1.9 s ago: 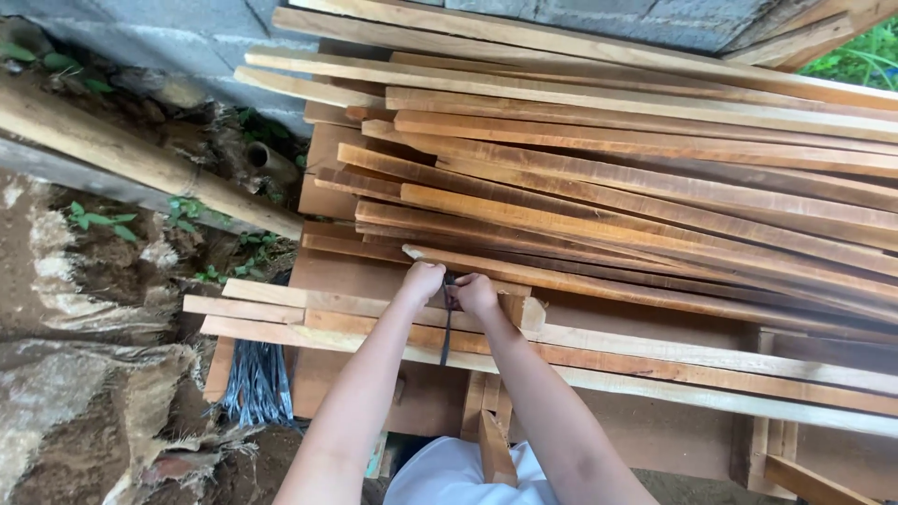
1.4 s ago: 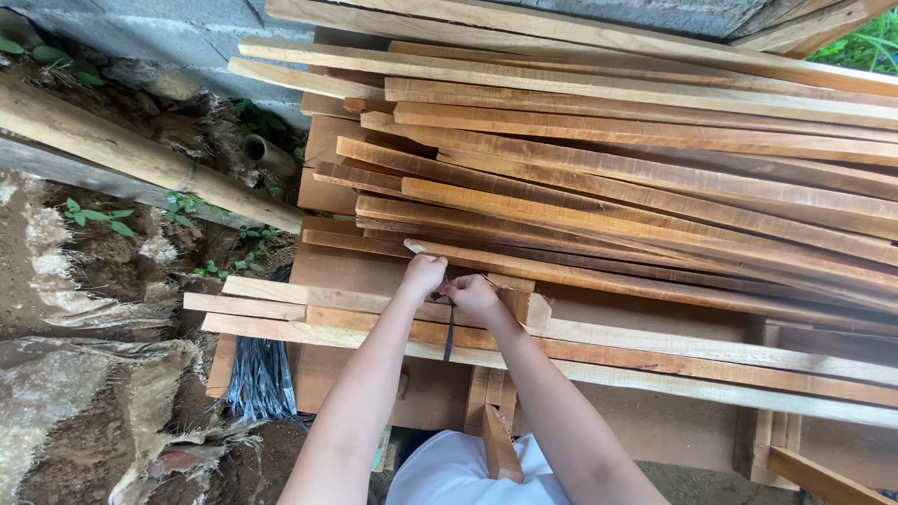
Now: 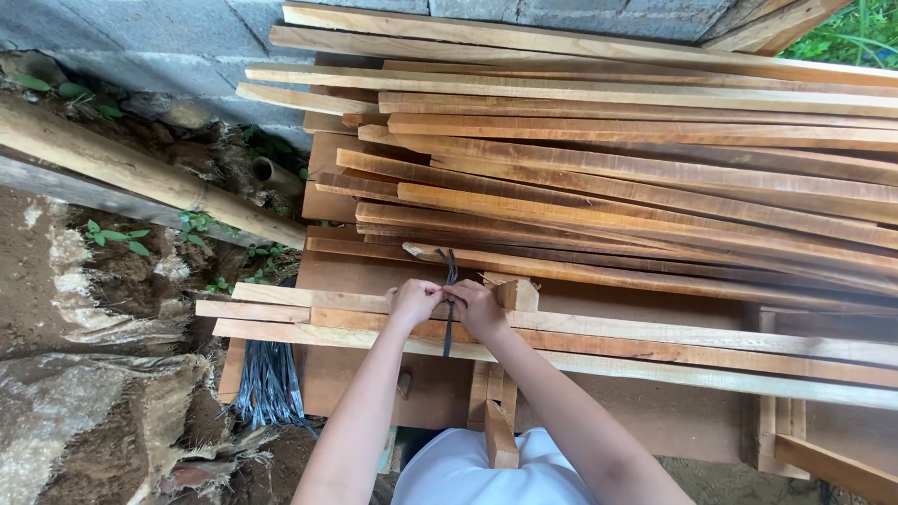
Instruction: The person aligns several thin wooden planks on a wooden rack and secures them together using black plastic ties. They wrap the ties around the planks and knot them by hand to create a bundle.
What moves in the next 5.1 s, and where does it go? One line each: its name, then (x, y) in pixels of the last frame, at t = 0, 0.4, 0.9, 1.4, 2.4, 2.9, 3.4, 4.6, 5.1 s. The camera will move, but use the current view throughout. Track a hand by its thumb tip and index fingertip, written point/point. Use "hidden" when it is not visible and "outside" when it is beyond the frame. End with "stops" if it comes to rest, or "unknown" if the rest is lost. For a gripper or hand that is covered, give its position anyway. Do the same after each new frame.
black plastic tie: (450, 302) (450, 310) (451, 307) (452, 311) (446, 302) (447, 308) (429, 304) stops
left hand: (443, 296)/(444, 293) (442, 295)/(444, 294) (444, 293)/(445, 291) (444, 297)/(446, 295) (442, 285)/(440, 284) (435, 296)/(446, 298) (442, 347)/(420, 304) (293, 406)/(298, 395) (260, 402)/(273, 386)
right hand: (450, 295)/(443, 291) (455, 296)/(453, 298) (460, 301)/(457, 306) (456, 300)/(448, 293) (448, 279)/(445, 289) (448, 269)/(442, 275) (439, 359)/(456, 300) (328, 372)/(348, 345) (281, 365)/(296, 360)

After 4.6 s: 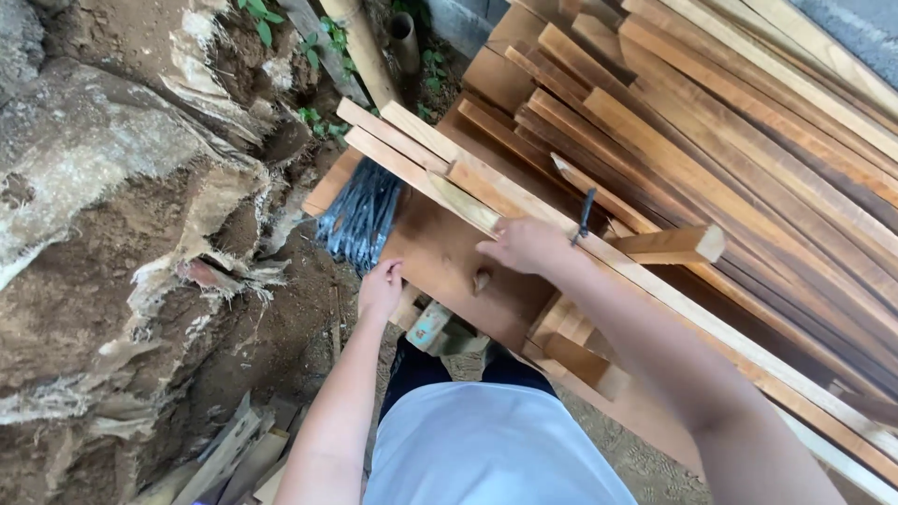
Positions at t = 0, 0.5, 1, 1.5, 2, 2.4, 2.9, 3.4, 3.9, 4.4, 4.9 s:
black plastic tie with frayed ends: hidden (383, 256) (403, 246) (424, 259) (487, 271) (610, 281) (732, 361) (737, 434) (741, 428) (775, 462) (702, 408)
left hand: (401, 268)/(405, 261) (372, 248)/(388, 241) (370, 247)/(375, 245) (416, 263)/(420, 265) (493, 293)/(491, 281) (639, 297)/(633, 290) (755, 386)/(736, 375) (736, 374)/(738, 394) (716, 381)/(727, 395) (697, 417)/(688, 405) (706, 482)/(682, 468)
right hand: (479, 247)/(498, 236) (394, 228)/(404, 233) (405, 244)/(411, 242) (425, 262)/(427, 259) (493, 290)/(497, 272) (614, 339)/(628, 305) (749, 425)/(733, 418) (749, 478)/(735, 474) (764, 471)/(753, 451) (783, 461)/(768, 435) (724, 435)/(716, 427)

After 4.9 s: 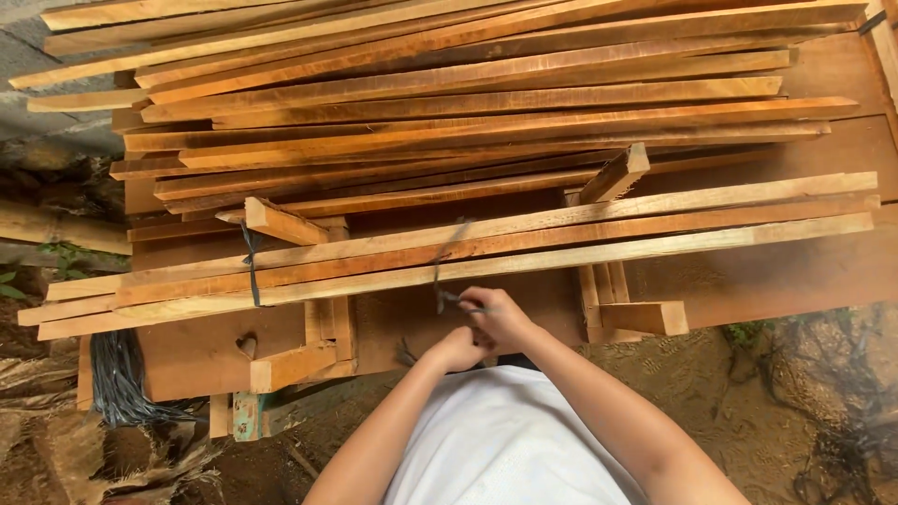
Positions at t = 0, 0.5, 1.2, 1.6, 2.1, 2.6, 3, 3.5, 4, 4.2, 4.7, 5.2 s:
black plastic tie with frayed ends: (449, 297) (503, 326) (503, 329) (508, 221) (511, 187) (509, 210) (536, 231) (518, 228) (538, 220) (521, 205) stops
bundle of thin wooden planks: (456, 251) (456, 251) (456, 251) (456, 251) (456, 251) (456, 251) (456, 251) (456, 251) (456, 251) (469, 275) (475, 277) (471, 265)
left hand: (498, 350)/(492, 350) (487, 336)/(489, 338) (521, 219)/(497, 236) (519, 229)/(511, 235) (514, 187)/(516, 204) (512, 179)/(517, 199) (527, 192)/(531, 209) (519, 201)/(524, 217) (510, 202)/(508, 225) stops
right hand: (466, 307)/(462, 304) (505, 285)/(502, 287) (500, 279)/(500, 284) (502, 280)/(503, 288) (506, 289)/(503, 303) (530, 281)/(525, 302) (544, 196)/(538, 214) (526, 228)/(525, 225) (540, 203)/(531, 201) (526, 199)/(521, 198) (520, 198)/(519, 199) (518, 201)/(517, 201)

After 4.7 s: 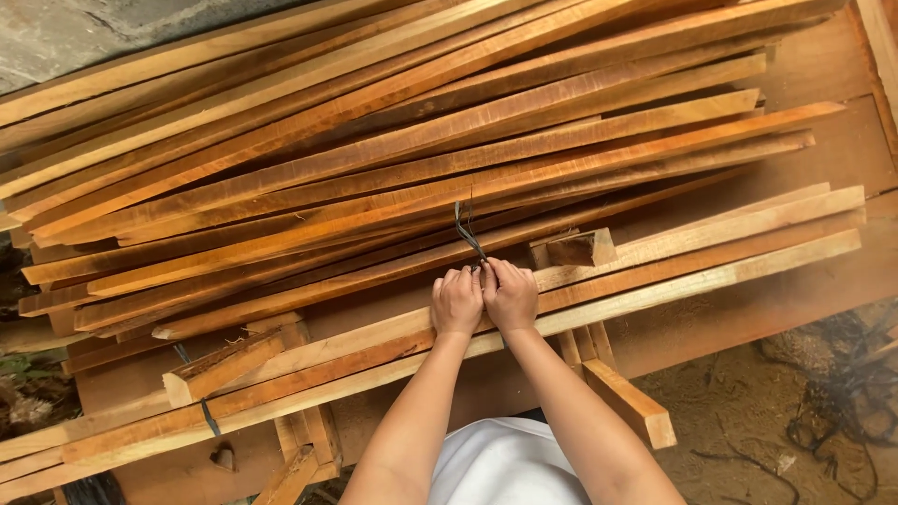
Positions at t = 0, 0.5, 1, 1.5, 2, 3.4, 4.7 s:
left hand: (479, 269)/(473, 281) (476, 270)/(474, 284) (474, 267)/(476, 276) (476, 262)/(478, 264) (469, 252)/(470, 256) (500, 246)/(503, 263) (495, 268)/(493, 262)
right hand: (484, 263)/(483, 262) (482, 265)/(482, 264) (485, 266)/(484, 264) (488, 264)/(486, 261) (477, 272)/(479, 280) (496, 260)/(499, 265) (499, 272)/(496, 265)

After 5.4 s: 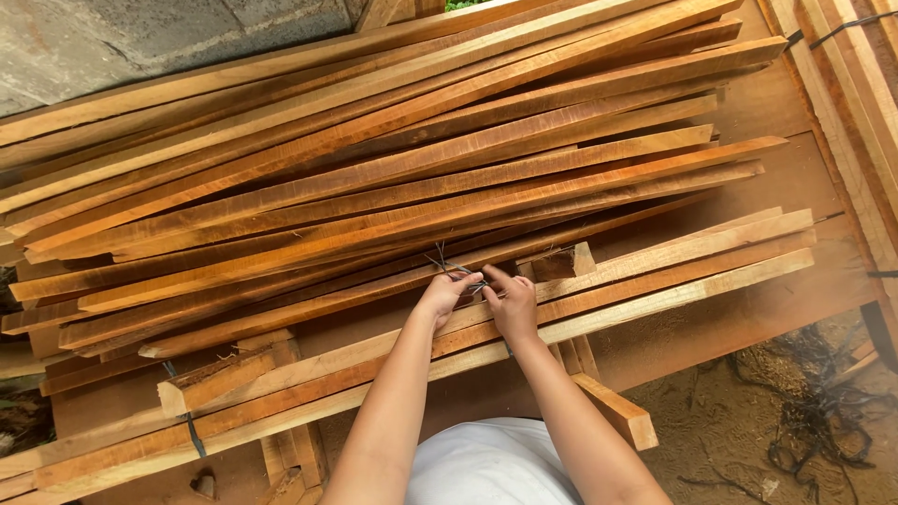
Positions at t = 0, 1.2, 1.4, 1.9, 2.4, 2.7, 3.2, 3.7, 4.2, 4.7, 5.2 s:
black plastic tie with frayed ends: (480, 286) (487, 302) (486, 302) (481, 280) (498, 297) (496, 298) (492, 288) (504, 300) (507, 302) (491, 282) (488, 295)
bundle of thin wooden planks: (442, 341) (442, 341) (442, 341) (442, 341) (457, 344) (453, 348) (456, 350) (459, 340) (466, 333) (440, 341) (440, 341)
left hand: (481, 275)/(477, 277) (482, 265)/(473, 286) (492, 294)/(490, 296) (481, 283)/(486, 294) (492, 280)/(498, 292) (482, 292)/(480, 302) (498, 365)/(482, 300) (486, 338)/(493, 292) (491, 297)/(499, 287) (493, 276)/(495, 288) (481, 273)/(488, 282)
right hand: (484, 289)/(482, 277) (484, 316)/(488, 319) (482, 317)/(487, 320) (487, 280)/(485, 297) (502, 312)/(501, 328) (505, 303)/(502, 319) (489, 279)/(488, 297) (500, 310)/(495, 326) (505, 318)/(502, 336) (498, 282)/(487, 304) (489, 317)/(488, 330)

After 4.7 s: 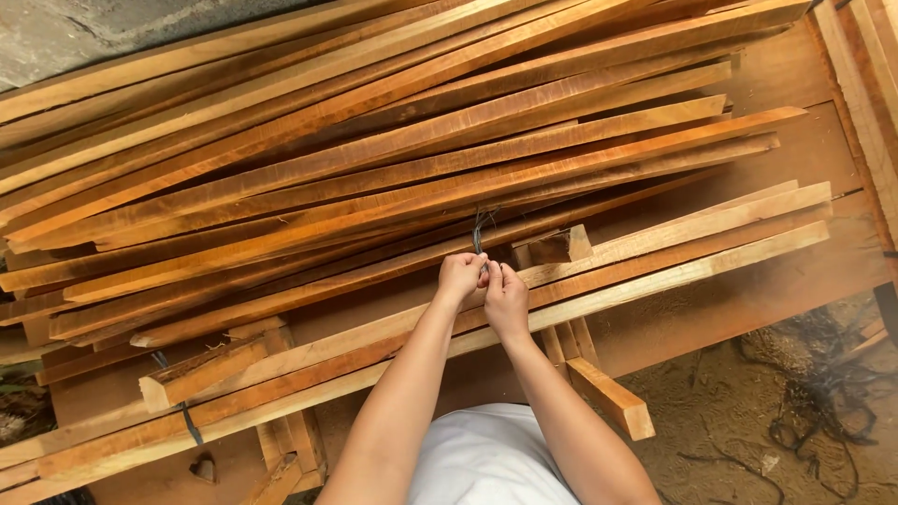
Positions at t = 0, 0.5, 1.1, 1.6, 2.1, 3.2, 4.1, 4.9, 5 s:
black plastic tie with frayed ends: (485, 267) (483, 280) (486, 288) (484, 283) (490, 292) (495, 299) (493, 302) (491, 298) (490, 293)
left hand: (488, 260)/(491, 272) (477, 257)/(484, 266) (479, 253)/(484, 261) (477, 254)/(484, 261) (473, 248)/(477, 252) (477, 280)/(482, 276) stops
right hand: (492, 267)/(480, 289) (483, 303)/(482, 316) (482, 300)/(491, 288) (481, 290)/(492, 305) (483, 261)/(479, 276) (485, 270)/(486, 275) (487, 276)/(487, 278) (474, 285)/(481, 292) (471, 288)/(483, 293)

